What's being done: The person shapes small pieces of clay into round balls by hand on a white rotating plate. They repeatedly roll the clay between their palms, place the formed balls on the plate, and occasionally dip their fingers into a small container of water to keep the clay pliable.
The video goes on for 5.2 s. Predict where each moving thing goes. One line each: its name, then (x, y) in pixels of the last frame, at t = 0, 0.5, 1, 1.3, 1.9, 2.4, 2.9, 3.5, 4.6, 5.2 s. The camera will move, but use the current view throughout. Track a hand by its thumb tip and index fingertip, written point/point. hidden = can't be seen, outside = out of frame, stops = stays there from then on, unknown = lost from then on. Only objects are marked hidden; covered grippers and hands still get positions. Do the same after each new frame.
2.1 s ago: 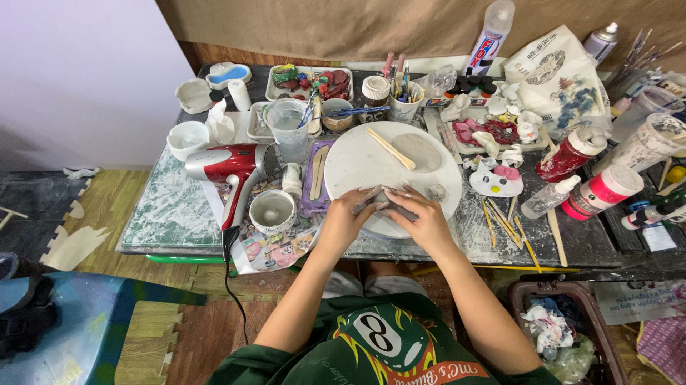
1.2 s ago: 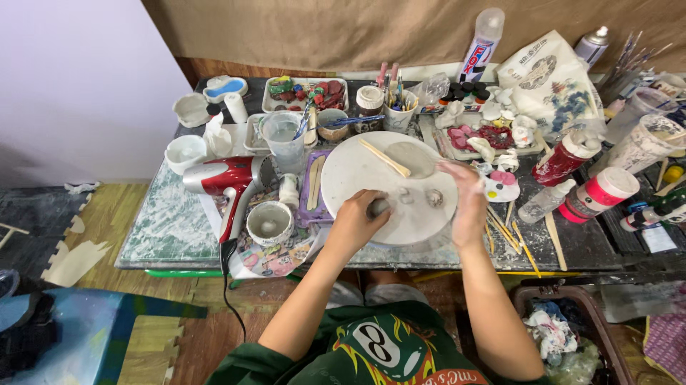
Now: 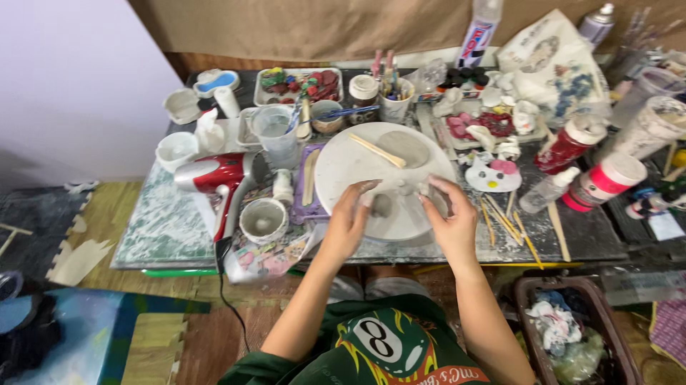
small rough clay lump: (423, 189) (403, 186) (378, 183) (407, 183) (399, 180) stops
left hand: (369, 197)/(375, 182) (340, 204)/(346, 186) (362, 213)/(358, 179) (271, 208)/(270, 192) (245, 226)/(245, 216) (229, 229)/(231, 217) (228, 232)/(225, 219) (254, 240)/(241, 221) (262, 227)/(246, 217) (260, 224)/(248, 212)
right hand: (422, 200)/(430, 178) (408, 193)/(419, 172) (387, 193)/(389, 177) (412, 186)/(416, 171) (313, 220)/(306, 205) (280, 222)/(275, 219) (271, 226)/(266, 217) (261, 219)/(264, 211) (255, 212)/(269, 201) (256, 207)/(269, 203)

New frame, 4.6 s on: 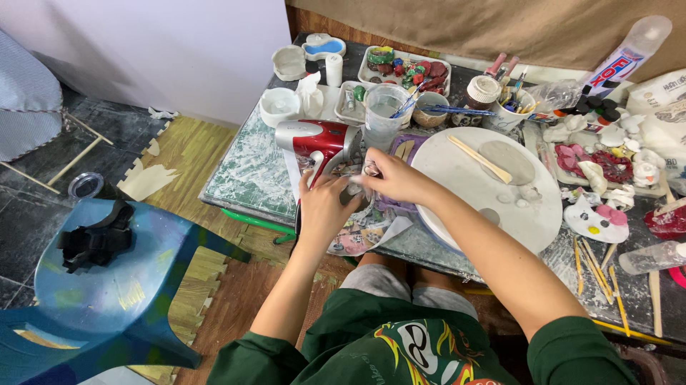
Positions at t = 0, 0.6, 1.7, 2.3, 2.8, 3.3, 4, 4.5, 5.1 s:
left hand: (360, 197)/(348, 183) (359, 193)/(350, 178) (361, 198)/(356, 179) (359, 196)/(351, 178) (355, 196)/(348, 177) (358, 179)/(358, 183) (348, 171)/(361, 183) (353, 175)/(356, 180) (351, 193)/(343, 164)
right hand: (357, 180)/(372, 173) (359, 177)/(371, 176) (362, 178)/(372, 179) (366, 177)/(373, 170) (374, 188)/(369, 189) (371, 175)/(359, 181) (378, 170)/(364, 173) (386, 170)/(373, 174) (441, 164)/(448, 142)

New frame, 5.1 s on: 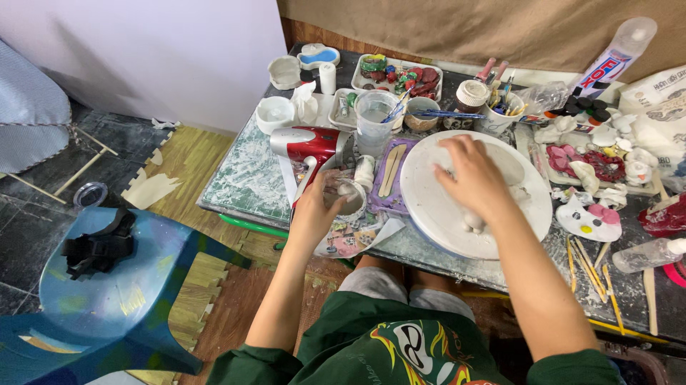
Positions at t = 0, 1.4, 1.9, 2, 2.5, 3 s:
left hand: (344, 199)/(336, 171) (403, 200)/(416, 191) (440, 195)/(438, 183) (444, 198)/(446, 177) (432, 201)/(436, 177) (431, 217)/(440, 189)
right hand: (433, 169)/(440, 147) (566, 245)/(568, 217) (532, 240)/(542, 221) (518, 244)/(521, 226) (528, 244)/(529, 222) (532, 249)/(529, 230)

